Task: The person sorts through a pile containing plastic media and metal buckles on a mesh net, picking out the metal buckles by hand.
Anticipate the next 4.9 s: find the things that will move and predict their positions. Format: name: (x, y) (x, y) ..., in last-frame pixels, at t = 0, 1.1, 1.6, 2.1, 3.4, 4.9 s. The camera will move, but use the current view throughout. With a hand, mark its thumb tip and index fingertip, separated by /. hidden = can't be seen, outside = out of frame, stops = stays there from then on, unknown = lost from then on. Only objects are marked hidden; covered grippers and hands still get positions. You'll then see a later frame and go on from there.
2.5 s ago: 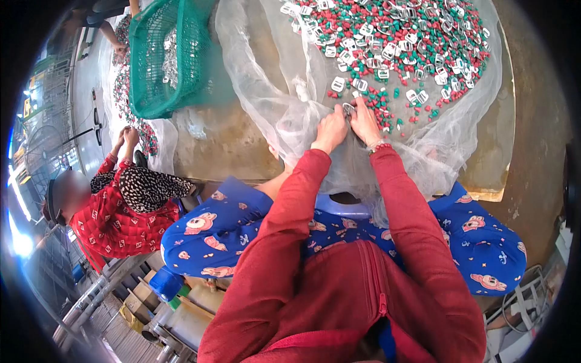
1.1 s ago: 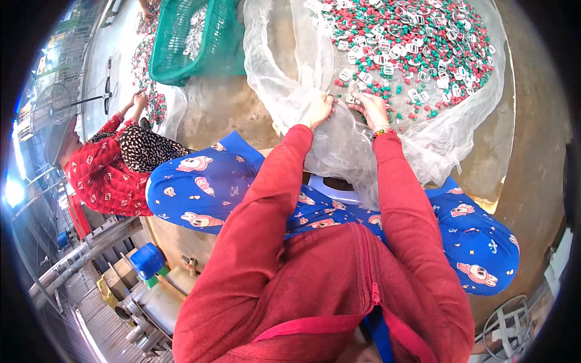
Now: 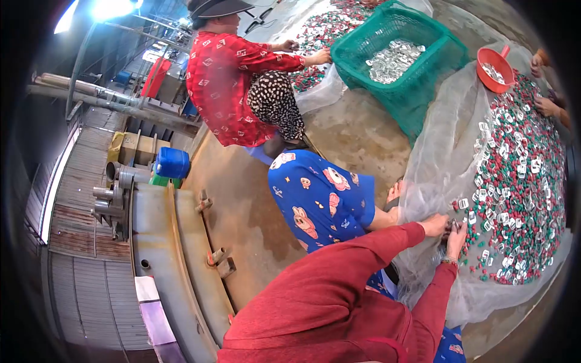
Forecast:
bunch of silver metal buckles: (448, 225) (451, 224) (450, 226) (453, 227) (470, 182) (479, 210)
left hand: (446, 226)/(445, 221) (448, 223)/(445, 220) (447, 230)/(446, 225) (450, 227)/(448, 219) (477, 170)/(479, 180) (485, 205)/(486, 206)
right hand: (453, 225)/(455, 223) (452, 229)/(455, 222) (451, 233)/(454, 226) (452, 230)/(456, 225) (488, 259)/(495, 260) (482, 264)/(480, 263)

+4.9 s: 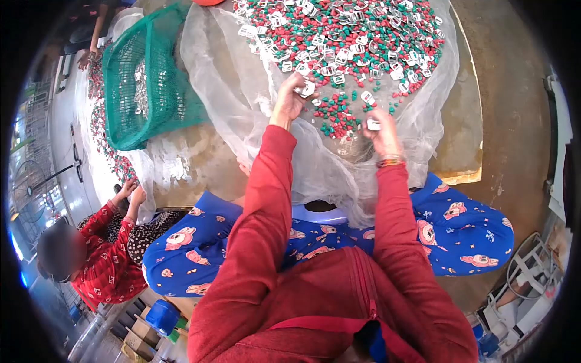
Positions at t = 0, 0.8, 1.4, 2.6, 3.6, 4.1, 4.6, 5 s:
bunch of silver metal buckles: (305, 89) (314, 105) (314, 109) hidden hidden hidden hidden hidden
left hand: (305, 79)/(308, 77) (314, 89)/(322, 96) (294, 91)/(318, 85) (250, 43)/(241, 37) (326, 91)/(328, 80) (321, 90)/(321, 84) (322, 110)/(312, 112) (321, 120)/(315, 114)
right hand: (372, 112)/(370, 113) (358, 103)/(369, 95) (314, 101)/(313, 90) (344, 50)/(342, 36) (350, 102)/(348, 89) (357, 109)/(350, 102) (353, 111)/(354, 97) (347, 103)/(344, 94)

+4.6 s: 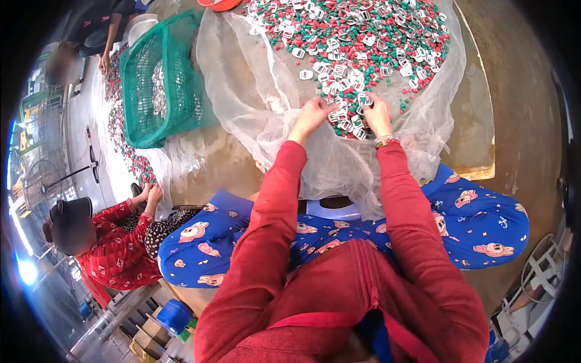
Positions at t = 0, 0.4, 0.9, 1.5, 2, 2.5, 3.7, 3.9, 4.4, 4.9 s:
bunch of silver metal buckles: hidden hidden hidden hidden (336, 90) (304, 90) (302, 87) (304, 87) (299, 93) hidden
left hand: (334, 107)/(325, 109) (333, 117)/(327, 112) (330, 110)/(329, 105) (335, 84)/(325, 61) (314, 88)/(316, 86) (297, 85)/(304, 86) (301, 93)/(296, 90) (304, 94)/(299, 91) (282, 92)/(296, 84) (122, 89)/(129, 69)
right hand: (364, 107)/(365, 94) (358, 99)/(354, 90) (354, 105)/(350, 95) (376, 85)/(373, 80) (347, 93)/(347, 82) (315, 88)/(314, 81) (311, 90)/(310, 86) (307, 87)/(310, 89) (297, 80)/(294, 80) (352, 56)/(356, 44)

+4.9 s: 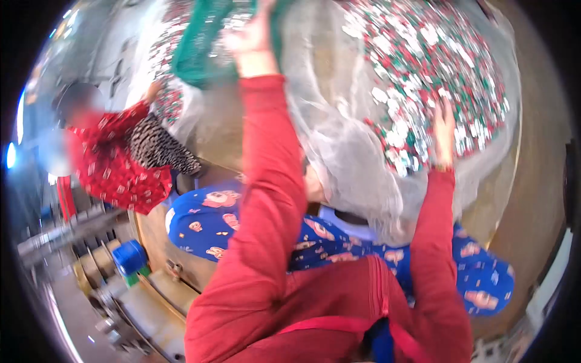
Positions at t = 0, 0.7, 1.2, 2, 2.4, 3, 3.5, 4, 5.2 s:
bunch of silver metal buckles: hidden (392, 116) (398, 119) (384, 120) (379, 121) (391, 135) (371, 122) (386, 128) (381, 115)
small bunch of silver metal buckles: hidden hidden hidden hidden (449, 157) (418, 146) (428, 154) (423, 144) (411, 128)
left hand: (226, 7)/outside (398, 124)/(397, 117) (390, 96)/(400, 113) (390, 157)/(388, 142) (391, 128)/(384, 122) (394, 147)/(387, 142) (385, 111)/(381, 112) (391, 130)/(389, 131) (381, 107)/(388, 103)
right hand: (436, 105)/(441, 96) (418, 140)/(418, 137) (409, 137)/(408, 135) (405, 151)/(413, 147) (454, 142)/(450, 143) (411, 152)/(414, 155) (431, 145)/(427, 141) (423, 143)/(428, 143) (408, 129)/(412, 132)

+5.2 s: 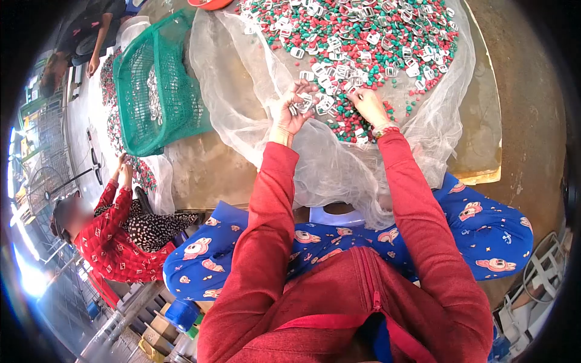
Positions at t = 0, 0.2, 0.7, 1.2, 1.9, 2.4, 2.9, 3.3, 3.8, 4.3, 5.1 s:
bunch of silver metal buckles: (302, 103) (318, 97) (296, 105) (298, 109) (300, 114) hidden hidden hidden hidden hidden hidden
small bunch of silver metal buckles: (352, 93) (366, 84) (368, 89) (369, 96) hidden hidden hidden hidden hidden hidden hidden
silver metal buckle: hidden hidden hidden hidden hidden (407, 73) (405, 105) (416, 93) (403, 89) (378, 100) (362, 102)
left hand: (298, 96)/(305, 87) (323, 99)/(317, 90) (290, 88)/(299, 88) (325, 107)/(315, 99) (289, 100)/(304, 90) (112, 112)/(108, 108) (377, 102)/(377, 97) (355, 115)/(360, 105) (308, 95)/(307, 90) (372, 103)/(373, 97) (357, 108)/(359, 106)
right hand: (348, 96)/(356, 97) (360, 85)/(363, 85) (344, 92)/(350, 87) (364, 86)/(357, 84) (286, 108)/(282, 99) (400, 78)/(402, 70) (405, 111)/(408, 98) (414, 93)/(417, 94) (404, 84)/(400, 84) (381, 98)/(377, 88) (371, 104)/(364, 93)

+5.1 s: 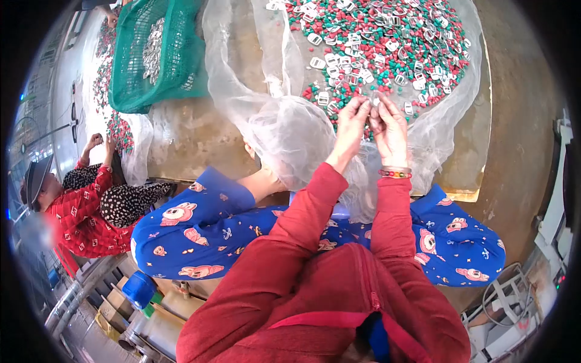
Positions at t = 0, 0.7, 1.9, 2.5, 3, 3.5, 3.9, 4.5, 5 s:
silver metal buckle: (375, 101) (368, 100) hidden (343, 80) hidden hidden hidden hidden hidden
silver metal buckle: hidden hidden hidden hidden hidden (357, 67) (370, 81) (368, 97) (441, 99)
left hand: (369, 104)/(371, 103) (363, 106)/(363, 101) (433, 11)/(442, 19) (349, 83)/(347, 77) (185, 53)/(205, 33) (354, 71)/(354, 65) (367, 91)/(360, 78) (357, 111)/(353, 109) (358, 133)/(360, 127)
right hand: (384, 104)/(379, 93) (378, 105)/(369, 94) (450, 25)/(437, 13) (409, 76)/(408, 72) (406, 109)/(410, 103) (360, 77)/(361, 58) (376, 76)/(372, 70) (365, 90)/(361, 90) (442, 103)/(440, 96)

